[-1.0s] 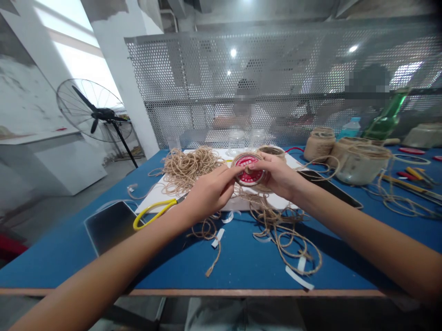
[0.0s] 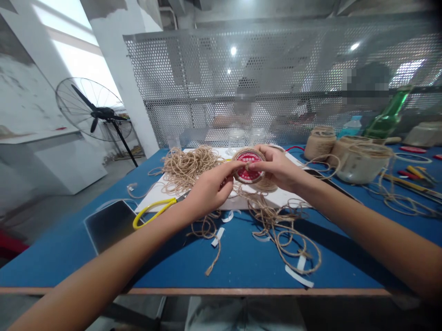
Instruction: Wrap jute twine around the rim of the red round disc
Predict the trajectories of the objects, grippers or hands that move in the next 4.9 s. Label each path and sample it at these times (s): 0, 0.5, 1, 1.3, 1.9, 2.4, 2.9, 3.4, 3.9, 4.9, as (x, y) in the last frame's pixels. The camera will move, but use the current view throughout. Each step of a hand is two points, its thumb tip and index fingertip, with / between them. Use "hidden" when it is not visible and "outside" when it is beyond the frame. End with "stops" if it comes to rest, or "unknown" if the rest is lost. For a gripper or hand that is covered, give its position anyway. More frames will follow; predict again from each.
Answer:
red round disc with twine-wrapped rim: (249, 166) (250, 175) (247, 168) (246, 168) (246, 174) (249, 173) (247, 167) (244, 166) (248, 170) (249, 173)
long strand of jute twine: (275, 225) (275, 226) (274, 225) (274, 225) (269, 226) (269, 226) (269, 226) (266, 226) (264, 226) (262, 227)
right hand: (249, 167)/(250, 157) (249, 175)/(251, 167) (248, 165)/(249, 159) (247, 164)/(248, 158) (247, 171)/(245, 166) (249, 170)/(250, 164) (248, 165)/(252, 160) (248, 166)/(250, 159) (248, 170)/(249, 158) (247, 172)/(251, 166)

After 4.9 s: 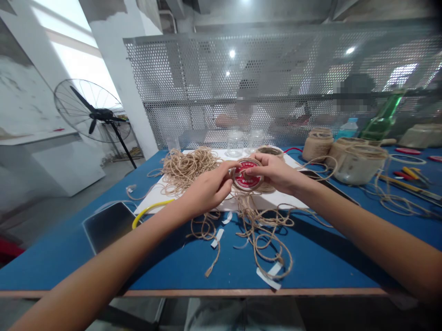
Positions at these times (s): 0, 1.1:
right hand: (245, 173)/(249, 168) (249, 167)/(246, 158)

